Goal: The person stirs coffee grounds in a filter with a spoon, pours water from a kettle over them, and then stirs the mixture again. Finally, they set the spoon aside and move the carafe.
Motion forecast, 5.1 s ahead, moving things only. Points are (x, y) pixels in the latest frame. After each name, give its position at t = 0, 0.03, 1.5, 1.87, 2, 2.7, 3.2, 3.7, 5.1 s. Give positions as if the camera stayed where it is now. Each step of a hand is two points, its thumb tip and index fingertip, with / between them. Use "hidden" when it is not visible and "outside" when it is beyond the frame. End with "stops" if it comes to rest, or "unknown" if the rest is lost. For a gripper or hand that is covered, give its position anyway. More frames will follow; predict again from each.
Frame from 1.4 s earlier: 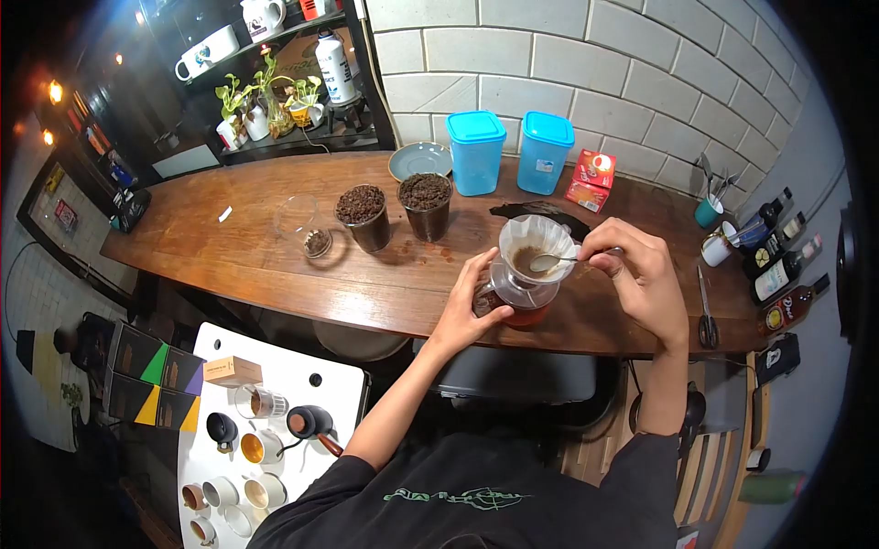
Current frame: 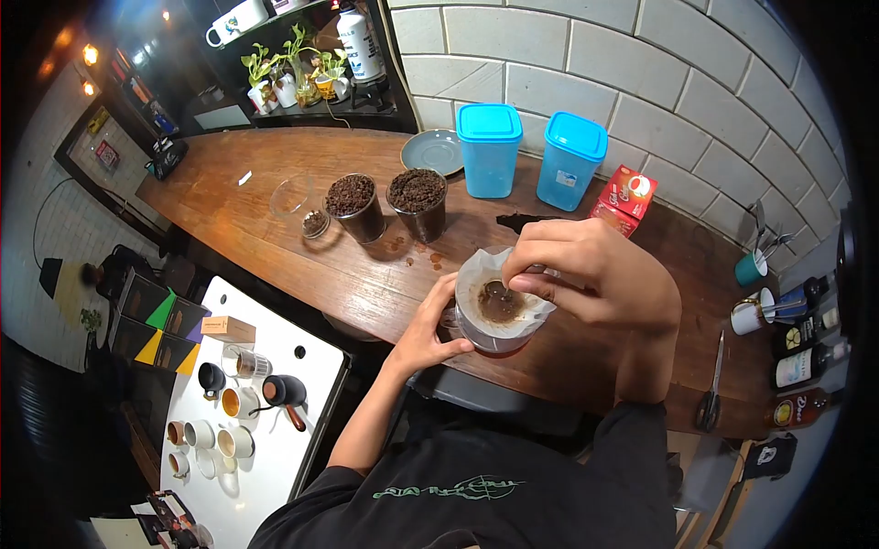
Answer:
small metal spoon: (507, 288) (504, 286) (507, 302) (511, 285) (505, 288) (512, 283) (526, 285) (521, 302) (519, 293)
right hand: (520, 291)/(520, 276) (519, 291)/(519, 276) (534, 315)/(517, 301) (543, 310)/(517, 291) (542, 309)/(514, 292) (531, 294)/(522, 282) (552, 298)/(540, 284) (555, 310)/(534, 299) (549, 309)/(531, 298)

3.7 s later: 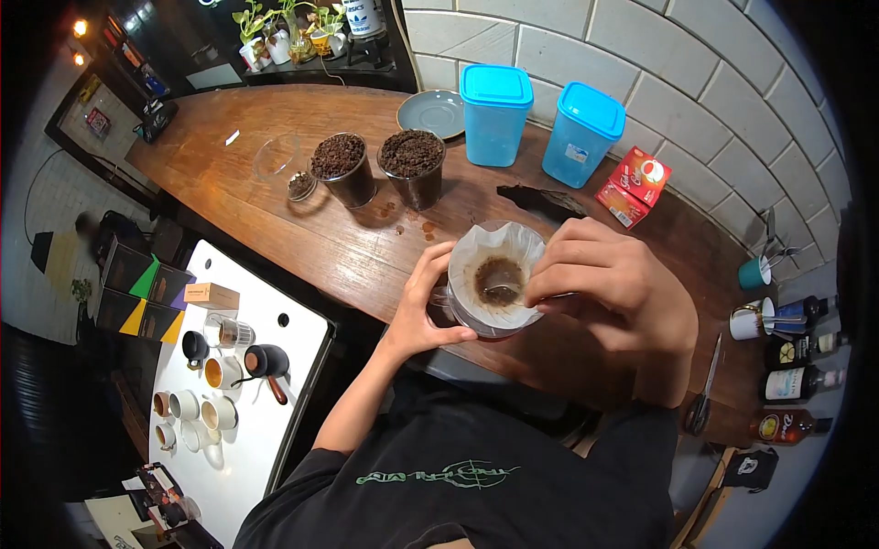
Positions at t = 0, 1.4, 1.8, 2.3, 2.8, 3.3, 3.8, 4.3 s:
right hand: (562, 307)/(541, 293) (555, 305)/(537, 293) (552, 321)/(541, 313) (558, 320)/(541, 311) (552, 313)/(535, 301) (552, 310)/(541, 298) stops

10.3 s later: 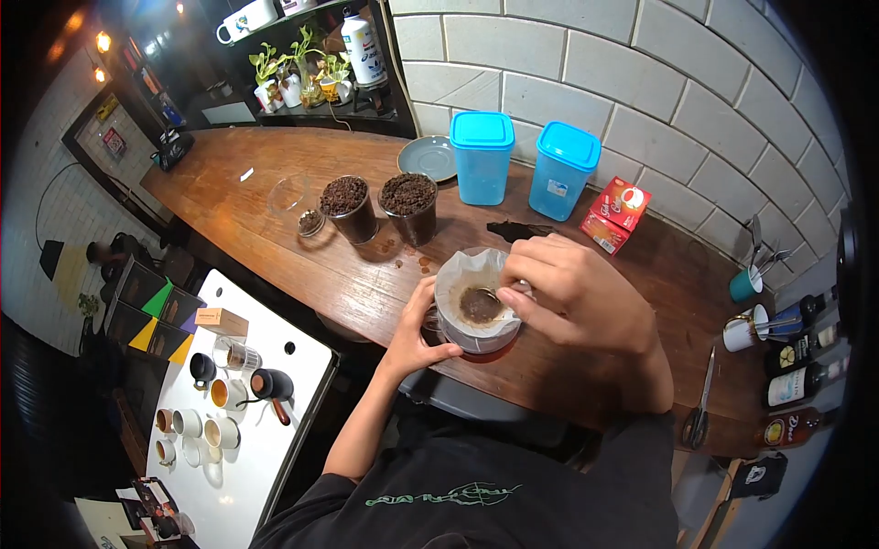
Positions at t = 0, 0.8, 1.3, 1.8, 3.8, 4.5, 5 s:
right hand: (510, 301)/(513, 283) (514, 301)/(521, 294) (518, 284)/(526, 274) (517, 291)/(524, 282) (514, 315)/(519, 302) stops

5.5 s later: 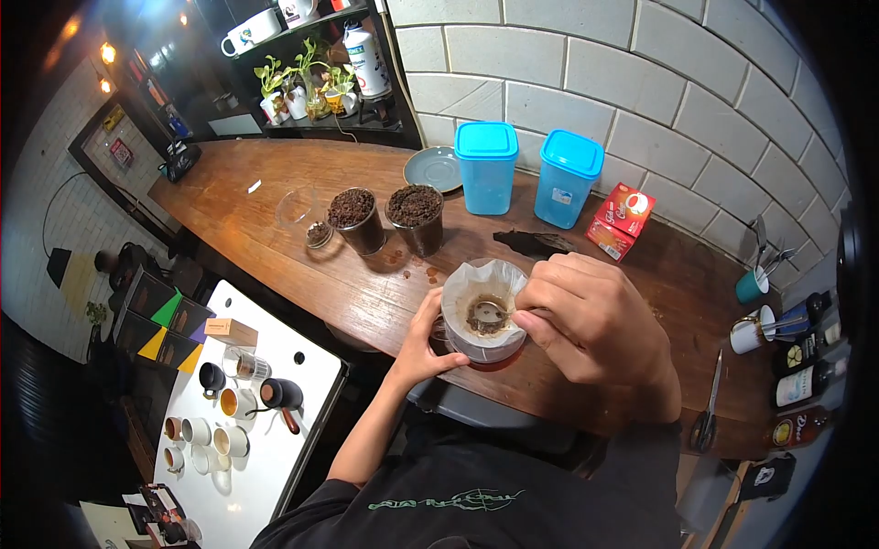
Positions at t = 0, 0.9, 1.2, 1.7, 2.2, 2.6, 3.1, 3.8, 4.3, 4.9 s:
small metal spoon: (510, 314) (504, 318) (500, 323) (499, 319) (499, 303) (505, 304) (521, 283) (499, 292) (487, 305) (493, 299)
right hand: (522, 323)/(531, 310) (518, 326)/(526, 316) (512, 331)/(520, 321) (512, 325)/(519, 317) (511, 314)/(518, 307) (519, 309)/(525, 303) (535, 276)/(545, 266) (506, 289)/(519, 279) (498, 307)/(506, 295) (509, 305)/(512, 292)

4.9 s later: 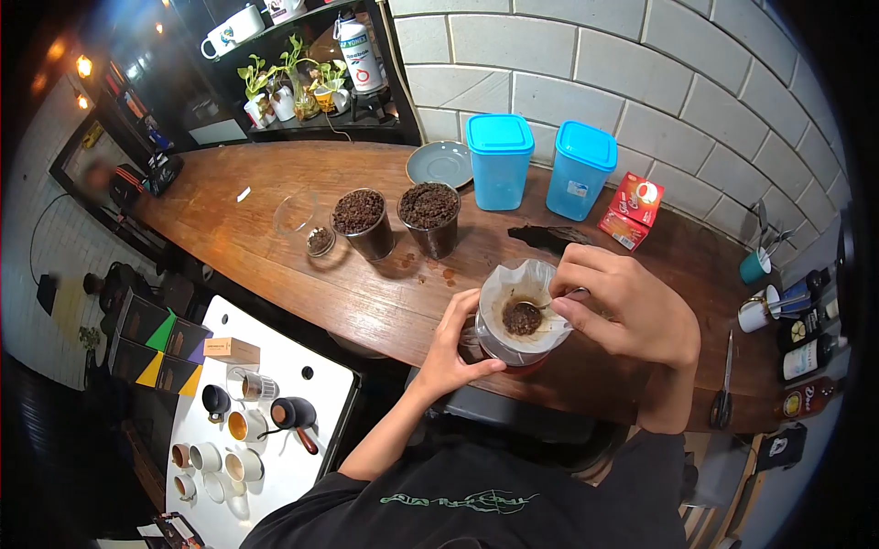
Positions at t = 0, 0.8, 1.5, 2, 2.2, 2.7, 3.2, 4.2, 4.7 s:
small metal spoon: (545, 305) (553, 298) (550, 299) (564, 282) (564, 281) (564, 282) (554, 294) stops
right hand: (563, 310)/(563, 296) (563, 309)/(563, 294) (563, 298)/(570, 285) (577, 296)/(585, 280) (583, 290)/(591, 273) (581, 285)/(589, 273) (573, 305)/(573, 288) (564, 313)/(571, 298) (569, 306)/(576, 293)

